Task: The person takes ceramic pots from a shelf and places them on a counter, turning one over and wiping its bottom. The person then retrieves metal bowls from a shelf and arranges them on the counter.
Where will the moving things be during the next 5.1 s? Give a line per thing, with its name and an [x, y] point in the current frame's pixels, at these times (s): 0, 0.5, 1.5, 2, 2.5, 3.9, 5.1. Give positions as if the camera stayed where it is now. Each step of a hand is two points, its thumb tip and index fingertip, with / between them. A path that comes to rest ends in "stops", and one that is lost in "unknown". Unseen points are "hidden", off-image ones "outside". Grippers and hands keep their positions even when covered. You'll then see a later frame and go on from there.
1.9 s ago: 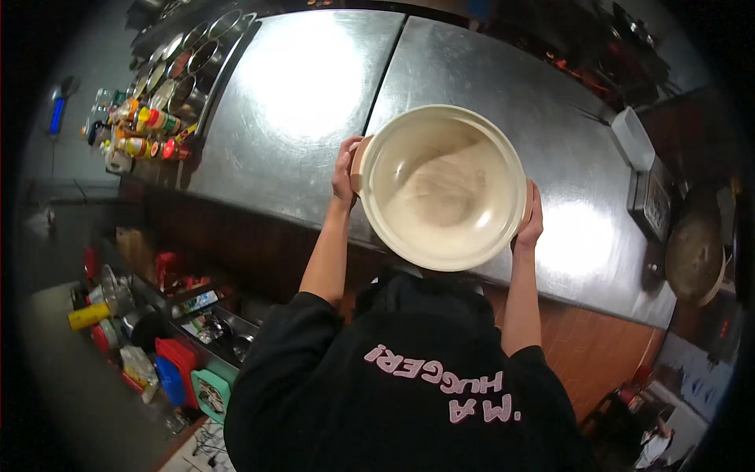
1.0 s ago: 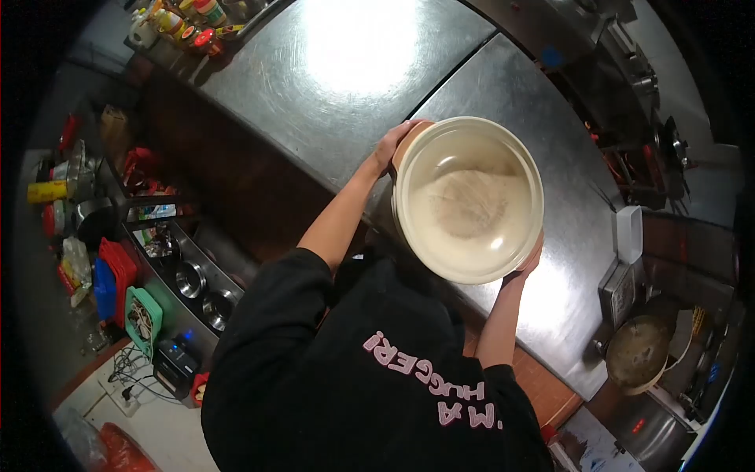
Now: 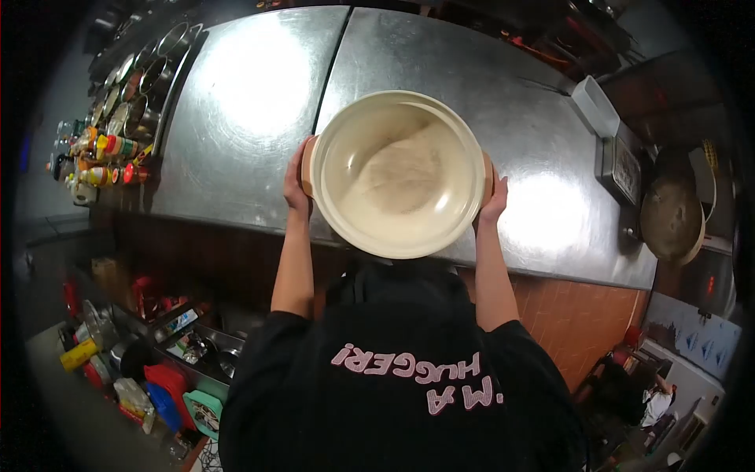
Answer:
stack of large cream ceramic pots: [398, 175] [397, 175] [403, 183] [440, 245] [436, 308] [425, 295] [466, 252]
left hand: [291, 159]/[310, 140] [298, 172]/[308, 144] [319, 166]/[321, 165] [366, 256]/[359, 241] [374, 340]/[367, 322] [394, 316]/[389, 309] [440, 250]/[437, 240]
right hand: [512, 177]/[489, 157] [510, 182]/[484, 165] [488, 184]/[474, 176] [517, 228]/[504, 218] [509, 266]/[491, 251] [471, 272]/[463, 270] [510, 245]/[502, 234]

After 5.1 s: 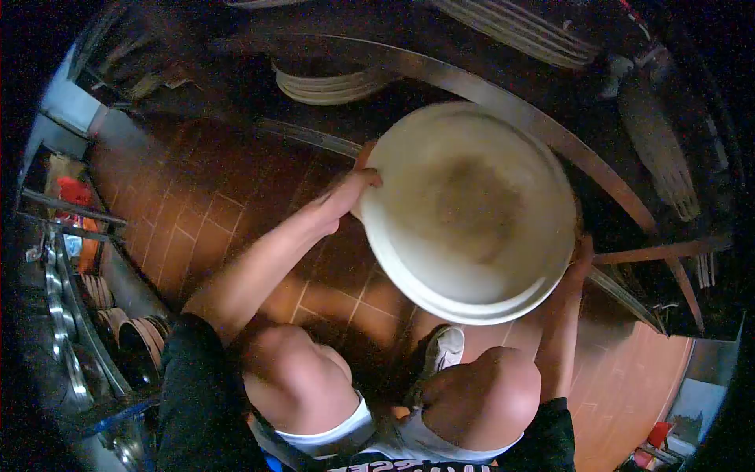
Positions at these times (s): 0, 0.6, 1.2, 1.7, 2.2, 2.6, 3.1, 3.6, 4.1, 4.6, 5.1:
stack of large cream ceramic pots: [468, 212] [503, 173] [507, 163] [502, 156] [513, 150] [518, 160] [491, 128] stops
cream ceramic pot with dark ring stain: [330, 73] [330, 73] [330, 73] [330, 73] [330, 73] [330, 73] [330, 73] [330, 73] [330, 73] [304, 70] [311, 79]
left hand: [381, 179]/[385, 164] [445, 97]/[439, 83] [464, 96]/[459, 86] [463, 97]/[460, 92] [476, 98]/[472, 92] [487, 104]/[481, 93] [450, 117]/[447, 113] [257, 121]/[263, 120] [270, 95]/[267, 93] [266, 75]/[269, 75] [259, 80]/[265, 80]
right hand: [587, 233]/[564, 211] [587, 182]/[572, 167] [586, 163]/[576, 152] [580, 154]/[572, 145] [580, 145]/[574, 136] [577, 147]/[572, 138] [553, 180]/[553, 161] [437, 182]/[433, 177] [387, 92]/[386, 93] [392, 73]/[387, 74] [408, 89]/[401, 91]

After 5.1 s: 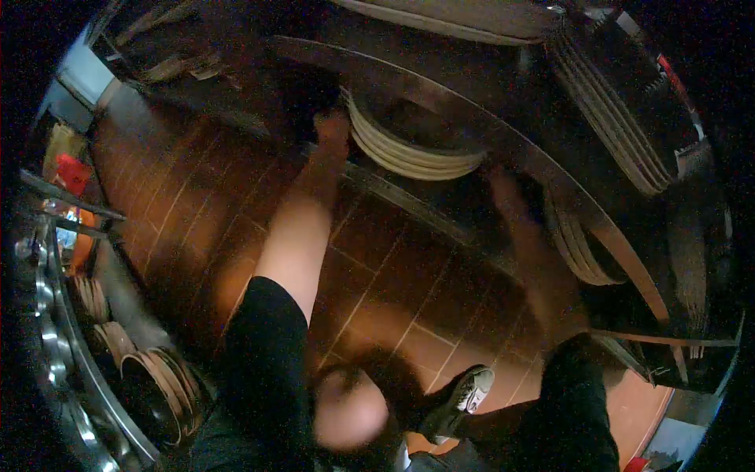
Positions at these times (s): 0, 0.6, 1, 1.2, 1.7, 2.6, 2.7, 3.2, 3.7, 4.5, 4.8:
cream ceramic pot with dark ring stain: [418, 132] [433, 143] [432, 146] [437, 154] [444, 166] [452, 216] [445, 228] [291, 288] hidden hidden hidden
cream ceramic pot with pale center: hidden [428, 199] [426, 200] [432, 206] [440, 220] [447, 293] [443, 308] hidden hidden hidden hidden
cream ceramic pot with brown spotted center: hidden [428, 207] [425, 207] [432, 213] [440, 227] [447, 300] [442, 316] hidden hidden hidden hidden
white ceramic pot: hidden [427, 213] [424, 214] [432, 220] [439, 234] [446, 308] [441, 323] hidden hidden hidden hidden
left hand: [334, 99]/[339, 99] [338, 132]/[351, 130] [344, 114]/[365, 104] [350, 119]/[373, 111] [357, 135]/[383, 123] [326, 203]/[358, 187] [307, 216]/[339, 196] [173, 306]/[198, 266] unknown
right hand: [497, 159]/[488, 158] [511, 183]/[503, 182] [501, 186]/[504, 176] [523, 160]/[503, 148] [526, 169]/[506, 156] [550, 201]/[520, 191] [555, 206]/[519, 193] [474, 198]/[424, 197] unknown

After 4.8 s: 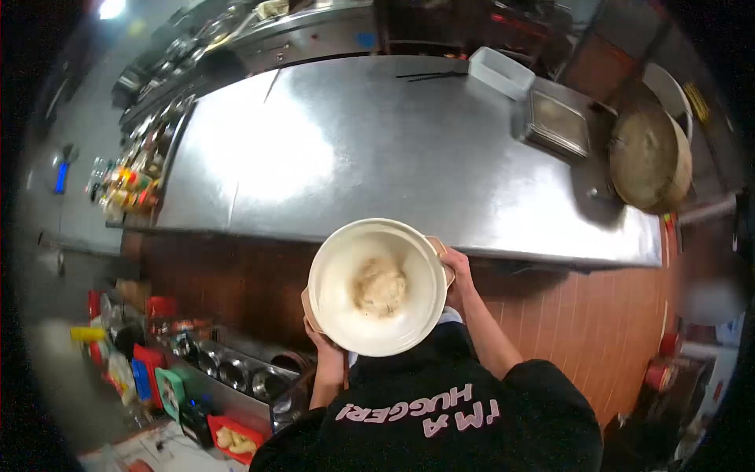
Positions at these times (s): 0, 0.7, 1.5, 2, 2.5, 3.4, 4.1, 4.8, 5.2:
cream ceramic pot with dark ring stain: [377, 287] [381, 223] [383, 180] [381, 180] [382, 179] [420, 179] [313, 181] [265, 177] [260, 160]
left hand: [310, 309]/[321, 289] [316, 215]/[335, 211] [329, 169]/[344, 168] [327, 168]/[329, 162] [329, 171]/[337, 164] [375, 181]/[365, 188] [269, 190]/[270, 196] [234, 181]/[234, 191] [243, 174]/[241, 176]
right hand: [439, 257]/[427, 247] [446, 232]/[433, 226] [442, 181]/[434, 177] [440, 185]/[435, 184] [441, 177]/[436, 177] [472, 181]/[481, 174] [368, 176]/[378, 163] [299, 178]/[309, 167] [324, 187]/[326, 186]

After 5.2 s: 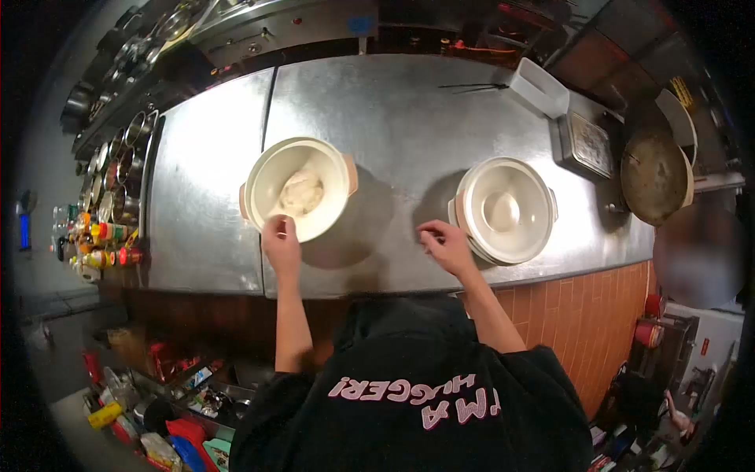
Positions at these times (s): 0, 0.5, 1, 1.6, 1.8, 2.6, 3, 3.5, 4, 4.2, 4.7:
cream ceramic pot with pale center: [506, 210] [512, 210] [520, 210] [550, 216] [560, 217] [430, 227] [427, 195] stops
cream ceramic pot with brown spotted center: hidden hidden hidden hidden hidden [548, 217] [548, 217] [548, 217] [552, 217] [552, 218] [585, 223]
left hand: [289, 219]/[284, 220] [463, 227]/[449, 227] [485, 221]/[464, 220] [520, 213]/[509, 211] [521, 212]/[512, 209] [379, 232]/[373, 237] [377, 205]/[375, 213] [415, 237]/[412, 247] [515, 232]/[503, 211] [515, 223]/[502, 210] [562, 221]/[554, 219]
right hand: [426, 234]/[423, 230] [551, 222]/[562, 215] [556, 218]/[562, 206] [583, 230]/[583, 225] [595, 233]/[595, 226] [480, 232]/[483, 224] [481, 210]/[486, 202] [511, 251]/[508, 253] [579, 235]/[586, 232] [578, 233]/[582, 226] [602, 237]/[603, 234]

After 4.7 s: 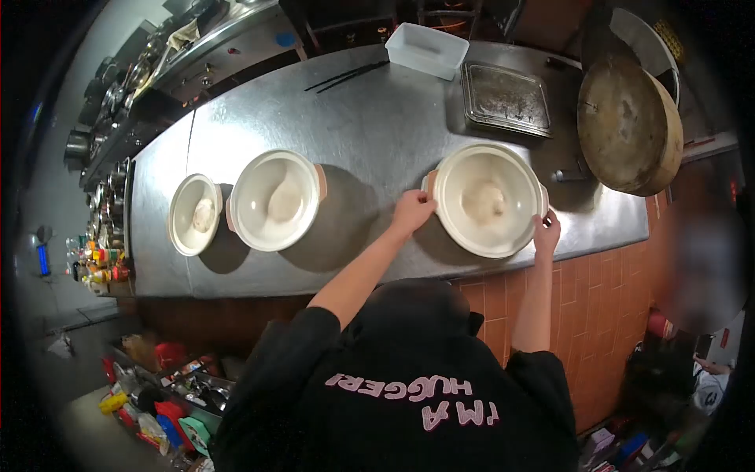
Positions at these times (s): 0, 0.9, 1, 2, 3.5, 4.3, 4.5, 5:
cream ceramic pot with brown spotted center: [488, 201] [430, 213] [401, 225] [389, 225] [393, 203] [391, 210] [392, 222] [392, 228]
left hand: [436, 204]/[431, 202] [367, 228]/[365, 223] [340, 241]/[339, 237] [340, 242]/[338, 242] [342, 215]/[352, 230] [337, 212]/[337, 236] [340, 226]/[337, 240] [346, 216]/[331, 210]
right hand: [537, 217]/[542, 212] [501, 224]/[509, 210] [468, 230]/[475, 217] [450, 223]/[450, 211] [459, 210]/[466, 196] [451, 230]/[458, 221] [452, 236]/[459, 230] [478, 225]/[466, 218]

